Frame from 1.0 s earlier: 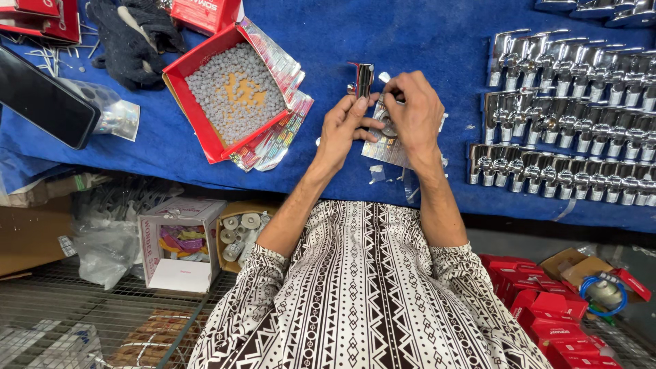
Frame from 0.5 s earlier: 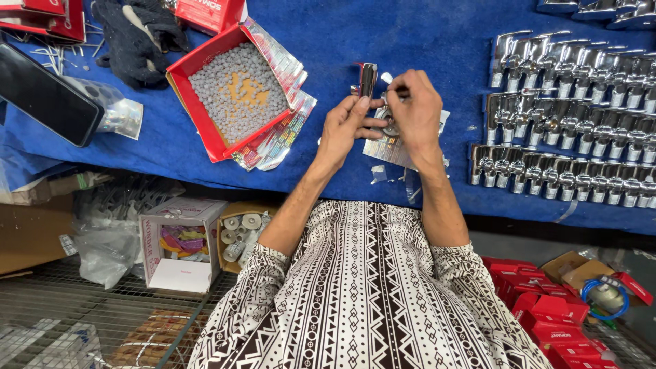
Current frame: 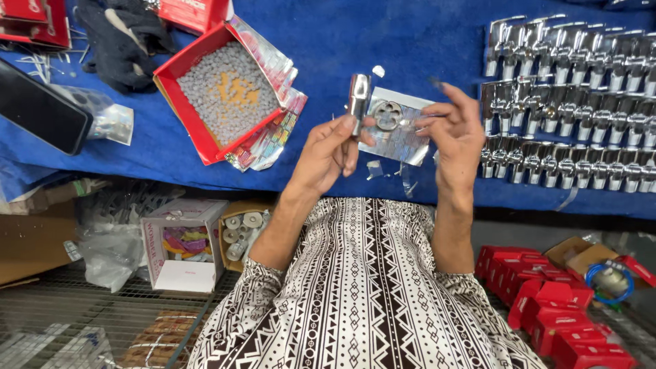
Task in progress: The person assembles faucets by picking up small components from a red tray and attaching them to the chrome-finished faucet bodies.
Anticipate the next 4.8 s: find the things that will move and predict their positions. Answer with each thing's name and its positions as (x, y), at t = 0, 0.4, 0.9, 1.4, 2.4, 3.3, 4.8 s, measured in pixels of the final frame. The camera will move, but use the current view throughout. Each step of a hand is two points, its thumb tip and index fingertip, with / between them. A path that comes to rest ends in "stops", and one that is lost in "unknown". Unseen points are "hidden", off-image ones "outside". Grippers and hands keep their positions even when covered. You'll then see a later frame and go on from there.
chrome faucet body: (358, 103) (384, 128) (398, 138) (403, 139) (394, 123) (392, 118) (400, 113)
small silver sticker strip: (436, 83) (408, 71) (445, 67) (465, 62) (448, 73) (391, 131) hidden
left hand: (348, 122)/(371, 124) (365, 139)/(404, 152) (375, 146)/(406, 159) (378, 142)/(407, 159) (391, 157)/(384, 141) (391, 151)/(380, 135) (381, 143)/(380, 135)
right hand: (430, 118)/(443, 88) (404, 115)/(422, 72) (416, 115)/(460, 74) (421, 117)/(478, 77) (442, 113)/(453, 79) (414, 161)/(401, 132) (394, 151)/(401, 121)

